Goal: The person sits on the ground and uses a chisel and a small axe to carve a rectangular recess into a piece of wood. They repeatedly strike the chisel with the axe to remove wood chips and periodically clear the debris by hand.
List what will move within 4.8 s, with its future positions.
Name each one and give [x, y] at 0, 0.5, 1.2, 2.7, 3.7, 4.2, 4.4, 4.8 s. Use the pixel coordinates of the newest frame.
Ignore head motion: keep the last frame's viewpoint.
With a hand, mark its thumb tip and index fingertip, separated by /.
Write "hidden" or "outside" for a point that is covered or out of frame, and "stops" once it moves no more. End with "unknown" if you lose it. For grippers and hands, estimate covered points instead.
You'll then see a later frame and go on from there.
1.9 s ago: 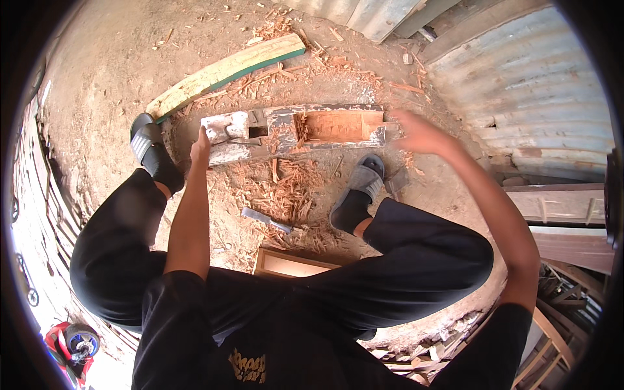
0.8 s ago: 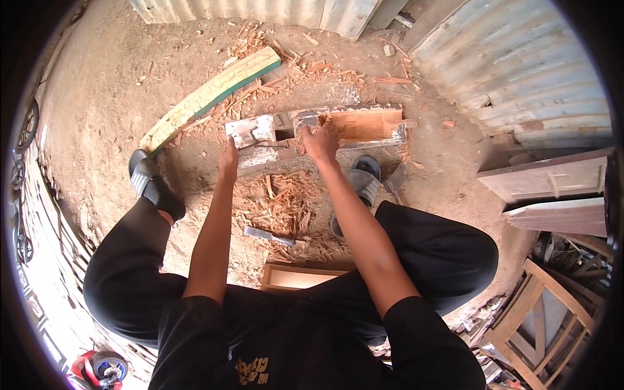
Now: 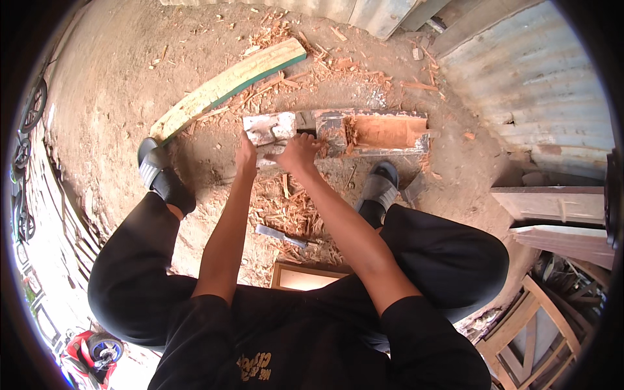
weathered wooden block with carved recess: [334, 135] [298, 125] [378, 32] [119, 124] [131, 116] stops
chisel with frayed wooden handle: [292, 239] [292, 239] [292, 239] [277, 212] [160, 160] [165, 174] [168, 172] [198, 159]
left hand: [243, 133]/[248, 150] [186, 115]/[192, 118] [415, 100]/[394, 11] unknown
right hand: [268, 160]/[298, 144] [210, 127]/[240, 147] [366, 76]/[318, 54] [274, 220]/[276, 212] [164, 163]/[163, 165] [156, 194]/[158, 173] [156, 188]/[166, 163] [180, 172]/[191, 155]

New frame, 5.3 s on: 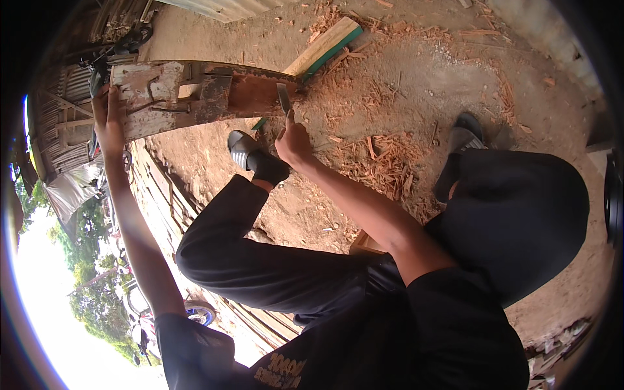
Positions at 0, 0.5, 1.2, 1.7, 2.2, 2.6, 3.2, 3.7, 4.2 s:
weathered wooden block with carved recess: [214, 95] [212, 96] [211, 95] [212, 94] [211, 93] [200, 98] [196, 100] stops
chisel with frayed wooden handle: [290, 117] [300, 119] [266, 103] [298, 120] [266, 99] [247, 109] [245, 112] [253, 121] [239, 125]
left hand: [113, 90]/[112, 85] [109, 92]/[109, 88] [109, 95]/[109, 89] [108, 98]/[110, 94] [109, 94]/[109, 90] [108, 101]/[111, 99] [105, 102]/[116, 99] [108, 111]/[110, 103] [108, 112]/[112, 104]
right hand: [282, 132]/[291, 111] [297, 131]/[298, 116] [271, 113]/[270, 96] [301, 131]/[302, 115] [273, 113]/[271, 99] [261, 126]/[253, 106] [256, 125]/[248, 105] [248, 132]/[255, 130] [236, 123]/[236, 133]

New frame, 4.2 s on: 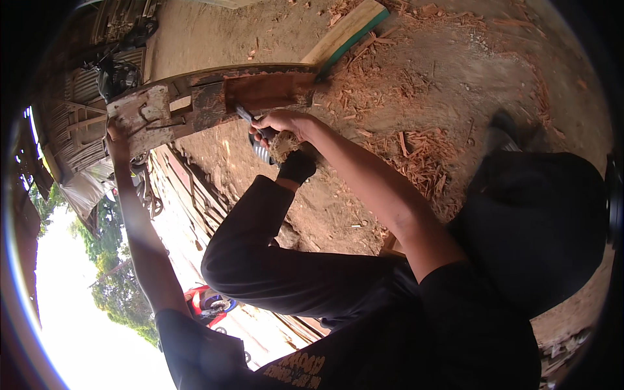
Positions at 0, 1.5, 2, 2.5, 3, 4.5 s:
chisel with frayed wooden handle: [257, 126] [303, 114] [265, 123] [273, 125] [266, 111] [306, 109]
left hand: [112, 125]/[115, 115] [111, 110]/[117, 100] [109, 123]/[114, 117] [110, 126]/[112, 117] [108, 125]/[112, 117] [104, 127]/[108, 118]
right hand: [253, 124]/[255, 134] [308, 103]/[308, 114] [254, 121]/[254, 132] [269, 119]/[265, 130] [258, 103]/[255, 115] [292, 103]/[294, 115]

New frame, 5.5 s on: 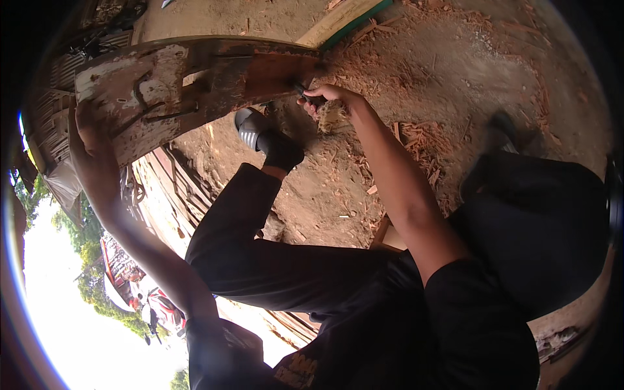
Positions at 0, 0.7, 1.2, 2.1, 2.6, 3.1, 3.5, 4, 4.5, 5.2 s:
weathered wooden block with carved recess: [222, 80] [318, 99] [331, 90] [315, 153] [360, 144] [371, 138] [356, 144] [216, 156] [410, 66] [418, 93]
chisel with frayed wooden handle: [312, 97] [340, 109] [349, 100] [415, 91] outside [236, 37] [313, 45] [537, 18] hidden hidden
left hand: [83, 110]/[85, 100] [249, 178]/[136, 129] [303, 247]/[204, 118] [326, 292]/[316, 276] [338, 289]/[340, 280] [338, 293]/[342, 284] [331, 287]/[335, 284] [194, 195]/[134, 166] unknown
right hand: [304, 93]/[299, 105] [328, 101]/[322, 114] [338, 94]/[331, 105] [405, 83]/[405, 88] unknown

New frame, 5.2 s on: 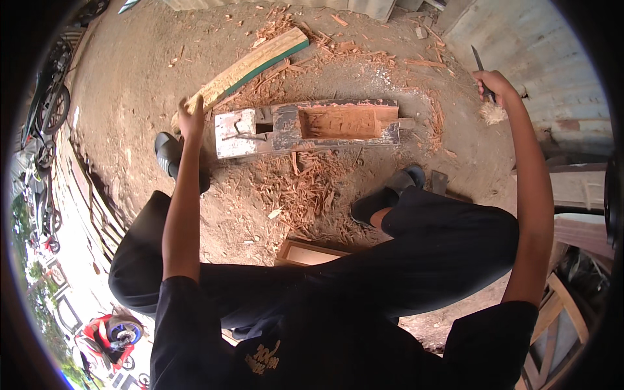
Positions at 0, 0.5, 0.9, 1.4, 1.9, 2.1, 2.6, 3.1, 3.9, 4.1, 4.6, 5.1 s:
chisel with frayed wooden handle: [486, 86] [393, 56] [374, 107] [288, 84] [297, 99] [302, 102] [302, 99] [292, 107] [305, 102] [305, 106] [311, 109] [316, 105]
small axe with wooden handle: [447, 189] [447, 189] [447, 189] [447, 189] [447, 189] [447, 189] [445, 185] [430, 188] [423, 180] [419, 177] [348, 58] [264, 78]
left hand: [213, 96]/[197, 98] [417, 86]/[473, 21] unknown
right hand: [475, 73]/[481, 84] outside [545, 82]/[477, 68] [423, 216]/[433, 216] [428, 215]/[445, 218] [425, 221]/[443, 222] [451, 214]/[460, 200] [434, 212]/[428, 213] [440, 207]/[429, 205] [437, 207]/[428, 205] [422, 111]/[422, 112] [344, 108]/[350, 120]

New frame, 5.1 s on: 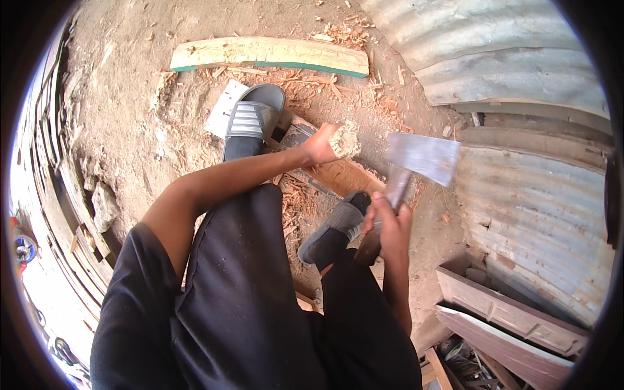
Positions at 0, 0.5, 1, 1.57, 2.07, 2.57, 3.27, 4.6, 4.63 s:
chisel with frayed wooden handle: [334, 146] [340, 151] [343, 151] [307, 123] [308, 134] [320, 157] [334, 158] [303, 146] [301, 147]
small axe with wooden handle: [400, 185] [364, 197] [434, 191] [387, 200] [388, 202] [406, 203] [418, 199] [388, 207] [387, 207]
left hand: [355, 157]/[354, 143] [354, 165]/[352, 133] [355, 159]/[353, 135] [312, 104]/[311, 111] [329, 135]/[318, 133] [322, 136]/[339, 143] [352, 165]/[352, 149] [316, 154]/[310, 142] [315, 154]/[309, 141]
right hand: [381, 195]/[376, 207] [350, 208]/[354, 216] [399, 194]/[396, 200] [362, 207]/[360, 212] [358, 210]/[355, 214] [374, 210]/[372, 216] [385, 211]/[384, 215] [358, 215]/[356, 221] [357, 215]/[356, 221]

